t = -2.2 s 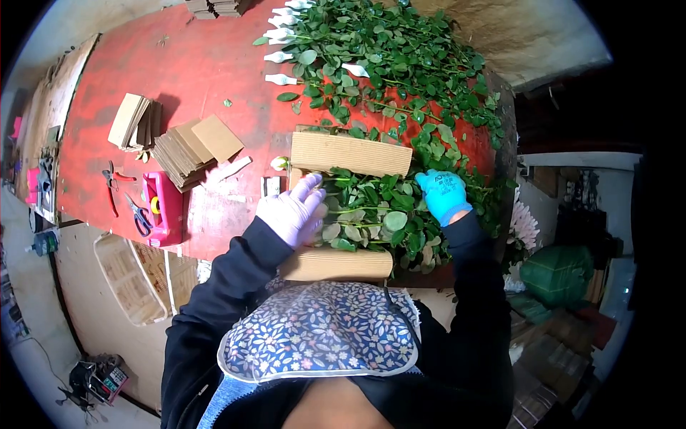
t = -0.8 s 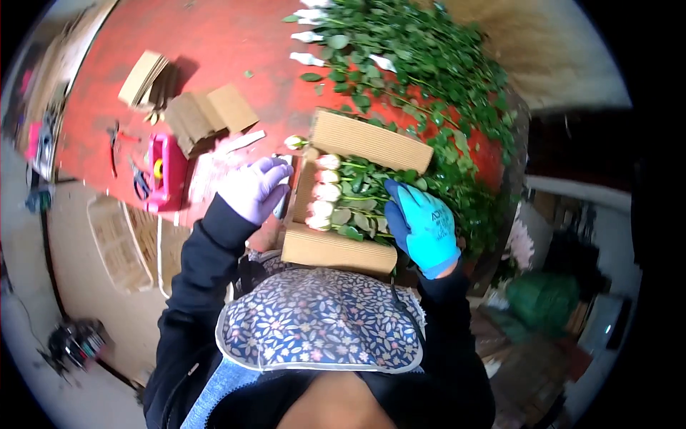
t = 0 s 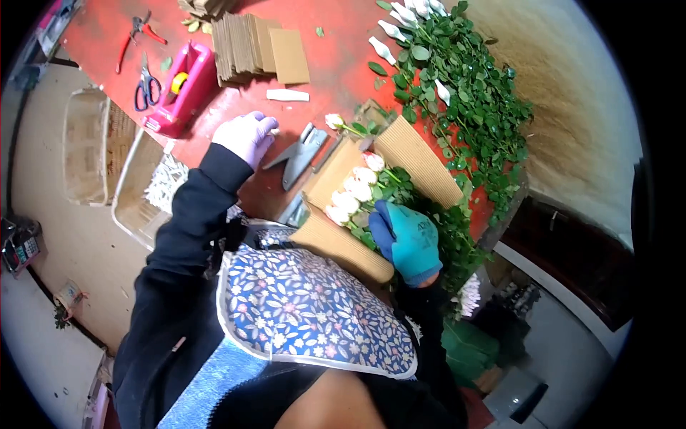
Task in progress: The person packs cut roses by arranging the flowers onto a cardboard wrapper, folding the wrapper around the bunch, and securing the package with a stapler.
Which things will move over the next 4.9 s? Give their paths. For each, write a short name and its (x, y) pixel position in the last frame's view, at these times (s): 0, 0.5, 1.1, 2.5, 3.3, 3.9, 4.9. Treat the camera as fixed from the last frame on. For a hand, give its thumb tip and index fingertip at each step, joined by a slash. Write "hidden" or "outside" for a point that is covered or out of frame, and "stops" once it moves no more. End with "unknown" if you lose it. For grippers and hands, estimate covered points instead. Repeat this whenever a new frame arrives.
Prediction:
corrugated cardboard wrapper: (416, 163) (416, 163) (416, 163) (416, 163) (437, 189) (362, 211) (380, 209)
bunch of pale pink roses: (402, 198) (427, 221) (447, 253) stops
small flat cardboard sheet: (288, 56) (271, 42) (404, 158) (357, 195) (350, 178) (372, 176) hidden
left hand: (274, 141)/(276, 132) (314, 65)/(303, 23) (379, 159)/(366, 139) (351, 208)/(361, 177) (344, 200)/(352, 169) (369, 182)/(354, 174) (343, 218)/(372, 176)
right hand: (377, 218)/(383, 208) (382, 227)/(388, 212) (399, 232)/(408, 202) (383, 204)/(384, 213) (385, 251)/(391, 252) (388, 196)/(391, 200) (412, 167)/(418, 141)

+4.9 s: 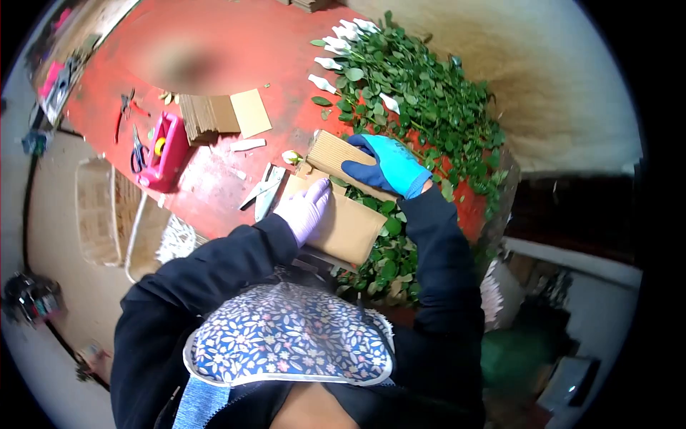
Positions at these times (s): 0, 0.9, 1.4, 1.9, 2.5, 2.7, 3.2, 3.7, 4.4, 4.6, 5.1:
corrugated cardboard wrapper: (341, 214) (323, 207) (310, 205) (314, 201) (319, 196) (317, 199) (334, 193) (350, 201) (352, 200) (351, 198) (353, 204)
grey metal plier stapler: (266, 190) (266, 190) (266, 190) (266, 190) (266, 190) (266, 190) (266, 190) (278, 182) (270, 187) (273, 181) (281, 187)
left hand: (312, 232)/(327, 188) (315, 225)/(322, 204) (289, 188)/(286, 191) (299, 185)/(296, 188) (310, 202)/(297, 196) (304, 198)/(292, 196) (288, 185)/(291, 185) (266, 204)/(265, 167) (243, 208)/(269, 190) (244, 197)/(271, 185) (246, 188)/(279, 185)
right hand: (347, 166)/(354, 144) (331, 207)/(338, 207) (320, 213)/(331, 211) (341, 218)/(341, 217) (340, 218)/(341, 214) (324, 220)/(337, 210) (312, 225)/(314, 192) (308, 227)/(325, 197) (318, 224)/(324, 201) (315, 224)/(325, 200) (303, 225)/(326, 201)

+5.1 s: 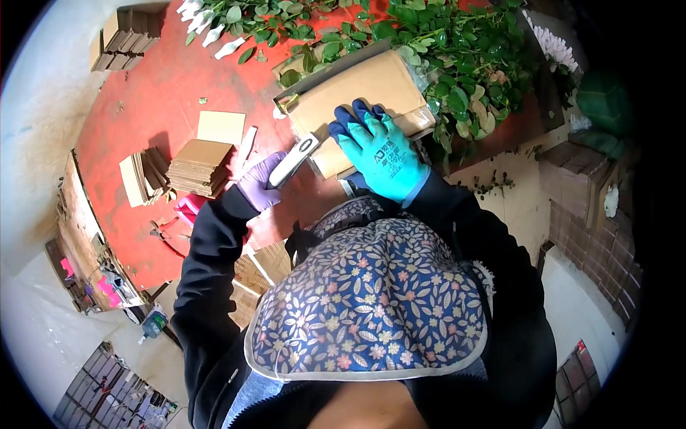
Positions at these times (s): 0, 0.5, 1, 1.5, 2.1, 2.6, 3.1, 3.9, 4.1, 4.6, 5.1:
corrugated cardboard wrapper: (356, 107) (357, 105) (351, 106) (369, 108) (356, 106) (363, 96) (361, 99) (368, 139) (373, 146) (372, 135) (379, 94)
bunch of pale pink roses: (456, 80) (456, 80) (456, 80) (464, 62) (428, 58) (442, 54) (440, 56) (449, 53) (458, 56) (496, 69) (483, 60)
grey metal plier stapler: (293, 161) (299, 160) (304, 152) (282, 166) (318, 184) (324, 167) (298, 164) (262, 148) (262, 157) (285, 151) (330, 87)
left hand: (273, 193)/(292, 159) (284, 184)/(301, 162) (280, 175)/(278, 171) (273, 193)/(276, 165) (305, 187)/(297, 163) (308, 166)/(304, 158) (275, 168)/(278, 152) (258, 171)/(272, 161) (261, 169)/(274, 170) (286, 165)/(297, 159) (355, 116)/(352, 82)
right hand: (346, 168)/(337, 127) (351, 163)/(338, 126) (355, 170)/(344, 123) (429, 97)/(420, 78) (397, 81)/(393, 71) (409, 73)/(402, 65) (405, 83)/(399, 71) (430, 137)/(423, 110) (438, 149)/(429, 119) (437, 135)/(433, 109) (408, 92)/(413, 77)

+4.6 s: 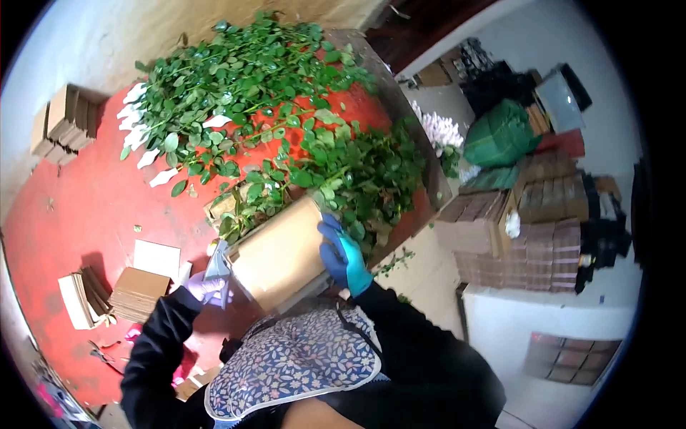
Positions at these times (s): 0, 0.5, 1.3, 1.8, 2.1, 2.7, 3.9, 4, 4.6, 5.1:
corrugated cardboard wrapper: (281, 253) (286, 223) (269, 227) (261, 229) (265, 229) (276, 212) (261, 228) (262, 228) (254, 233) (251, 232)
bunch of pale pink roses: (359, 188) (355, 180) (345, 186) (341, 183) (344, 178) (350, 187) (343, 180) (342, 178) (327, 186) (319, 183)
grey metal plier stapler: (219, 270) (249, 222) (225, 223) (219, 224) (223, 224) (228, 224) (331, 217) (331, 220) (321, 224) (312, 220)
left hand: (220, 281)/(227, 277) (267, 241)/(264, 217) (237, 235)/(238, 219) (229, 235)/(230, 220) (235, 235)/(234, 220) (236, 218)/(253, 208) (268, 260)/(252, 209) (268, 260)/(260, 216) (265, 256)/(266, 228) (265, 259)/(266, 232)
right hand: (327, 245)/(321, 227) (306, 218)/(309, 206) (306, 246)/(309, 224) (315, 230)/(319, 207) (308, 206)/(310, 201) (242, 264)/(249, 212) (338, 230)/(313, 215) (341, 228)/(316, 218) (339, 237)/(338, 230) (328, 233)/(320, 228)

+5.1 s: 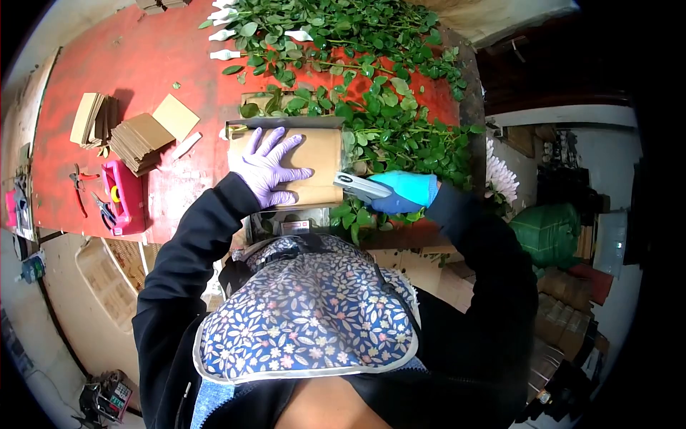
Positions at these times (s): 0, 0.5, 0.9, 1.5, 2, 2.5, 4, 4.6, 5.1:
corrugated cardboard wrapper: (295, 165) (293, 166) (288, 166) (280, 173) (276, 182) (277, 178) (286, 181) (285, 190) (282, 188)
bunch of pale pink roses: (391, 156) (393, 157) (396, 169) (376, 189) (367, 198) (365, 182) (371, 178) (369, 182) (363, 193)
grey metal plier stapler: (362, 187) (355, 189) (336, 225) (240, 171) (233, 183) (238, 178) (247, 167) (246, 169) (242, 164)
left hand: (292, 200)/(309, 172) (291, 199)/(306, 172) (310, 243)/(317, 191) (233, 160)/(236, 151) (227, 171)/(229, 155) (226, 161)/(231, 148) (240, 147)/(239, 136) stops
right hand: (372, 208)/(364, 199) (356, 207)/(365, 204) (348, 246)/(331, 233) (337, 145)/(318, 130) (355, 156)/(350, 146) (359, 215)/(356, 189) (350, 193)/(360, 195) (340, 198)/(341, 192) (311, 245)/(301, 228)

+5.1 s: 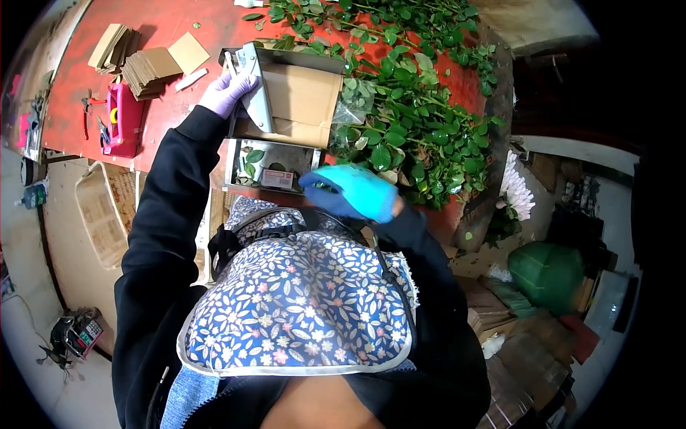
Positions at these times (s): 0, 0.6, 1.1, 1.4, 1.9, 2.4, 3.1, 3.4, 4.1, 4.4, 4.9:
corrugated cardboard wrapper: (292, 104) (291, 105) (416, 107) stops
bunch of pale pink roses: (391, 129) (395, 135) (489, 139) stops
grey metal plier stapler: (251, 86) (250, 89) (141, 107) (222, 134) (310, 116) stops
strip of clear tape: hidden hidden hidden hidden hidden (188, 303) hidden hidden (453, 140) (449, 142) (481, 152)
left hand: (251, 77)/(254, 72) (246, 77)/(248, 71) (137, 107)/(144, 102) (227, 128)/(220, 123) (156, 142)/(155, 151) (174, 299)/(180, 303) (228, 253)/(229, 257) (309, 212)/(307, 216) (497, 157)/(496, 162) (483, 168)/(481, 175) (491, 165)/(489, 172)
right hand: (316, 200)/(307, 178) (394, 254)/(396, 240) (365, 227)/(361, 215) (368, 216)/(369, 201) (328, 207)/(322, 187) (194, 181)/(190, 179) (218, 163)/(214, 174) (442, 101)/(416, 114) (423, 103)/(416, 101) (429, 108)/(427, 110) (494, 186)/(487, 182)

